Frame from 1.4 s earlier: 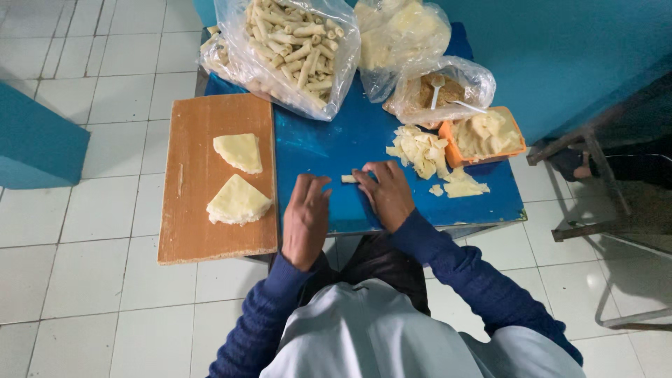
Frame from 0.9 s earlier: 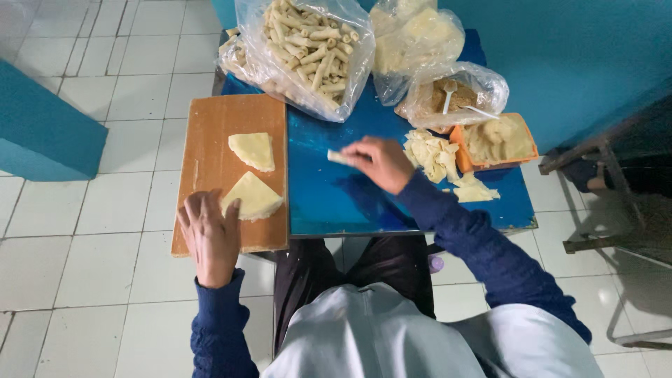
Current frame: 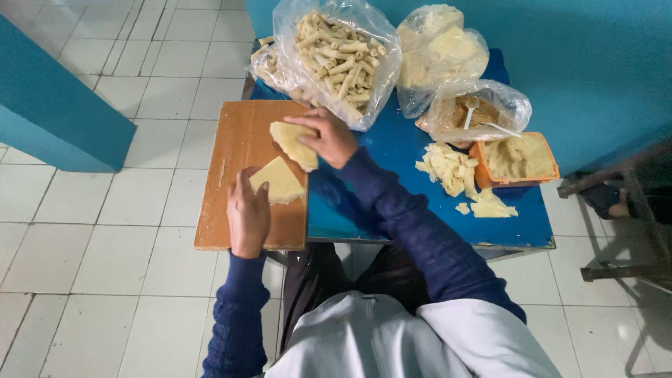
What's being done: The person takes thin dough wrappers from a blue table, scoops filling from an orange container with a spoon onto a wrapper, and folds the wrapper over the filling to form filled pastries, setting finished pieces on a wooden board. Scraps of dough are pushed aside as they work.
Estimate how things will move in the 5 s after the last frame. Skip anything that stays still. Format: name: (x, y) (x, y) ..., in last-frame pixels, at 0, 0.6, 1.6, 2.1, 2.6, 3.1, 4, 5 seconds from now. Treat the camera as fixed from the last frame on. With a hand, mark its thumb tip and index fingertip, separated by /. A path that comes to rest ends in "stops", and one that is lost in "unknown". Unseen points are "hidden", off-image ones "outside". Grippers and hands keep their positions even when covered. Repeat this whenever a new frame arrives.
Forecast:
stack of triangular dough wrappers: (294, 144) (359, 186) (350, 196) (362, 197) (354, 204) (344, 205) (359, 208) (329, 227)
thin translucent dough wrapper: hidden hidden hidden (361, 189) (390, 177) (376, 175) (380, 174) hidden
thin translucent dough wrapper: hidden hidden hidden hidden hidden hidden (373, 207) (358, 189)
left hand: (263, 185)/(251, 169) (349, 188)/(351, 187) (331, 201)/(341, 185) (350, 199)/(354, 179) (351, 205)/(350, 193) (336, 213)/(339, 196) (350, 210)/(351, 207) (316, 232)/(317, 224)
right hand: (301, 141)/(291, 120) (366, 192)/(372, 181) (384, 184)/(378, 168) (374, 193)/(373, 192) (406, 167)/(401, 165) (385, 192)/(379, 185) (379, 202)/(378, 197) (368, 201)/(363, 194)

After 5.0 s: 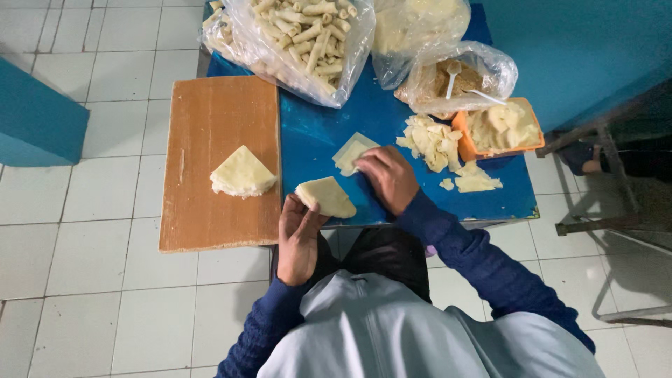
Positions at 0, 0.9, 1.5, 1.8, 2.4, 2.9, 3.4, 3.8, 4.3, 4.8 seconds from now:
stack of triangular dough wrappers: (327, 197) (309, 203) (326, 208) (324, 208) (319, 218) (315, 235) (306, 243) (315, 236) (332, 223) (325, 212)
thin translucent dough wrapper: (355, 155) (323, 178) stops
torn pale dough wrapper: hidden hidden hidden (338, 199) (350, 212) (358, 208) (365, 182) (433, 160) (412, 189) (412, 189)
left hand: (313, 204)/(314, 195) (308, 212)/(309, 215) (329, 206)/(318, 196) (322, 207)/(315, 198) (318, 208)/(315, 200) (311, 229)/(309, 217) (301, 237)/(298, 224) (311, 234)/(307, 222) (333, 219)/(328, 212) (321, 211)/(317, 202)
right hand: (363, 168)/(358, 161) (318, 217)/(326, 202) (346, 199)/(340, 199) (354, 189)/(349, 193) (356, 203)/(350, 191) (371, 188)/(358, 189) (383, 183)/(371, 173) (440, 169)/(435, 149) (342, 237)/(349, 212) (340, 219)/(348, 201)

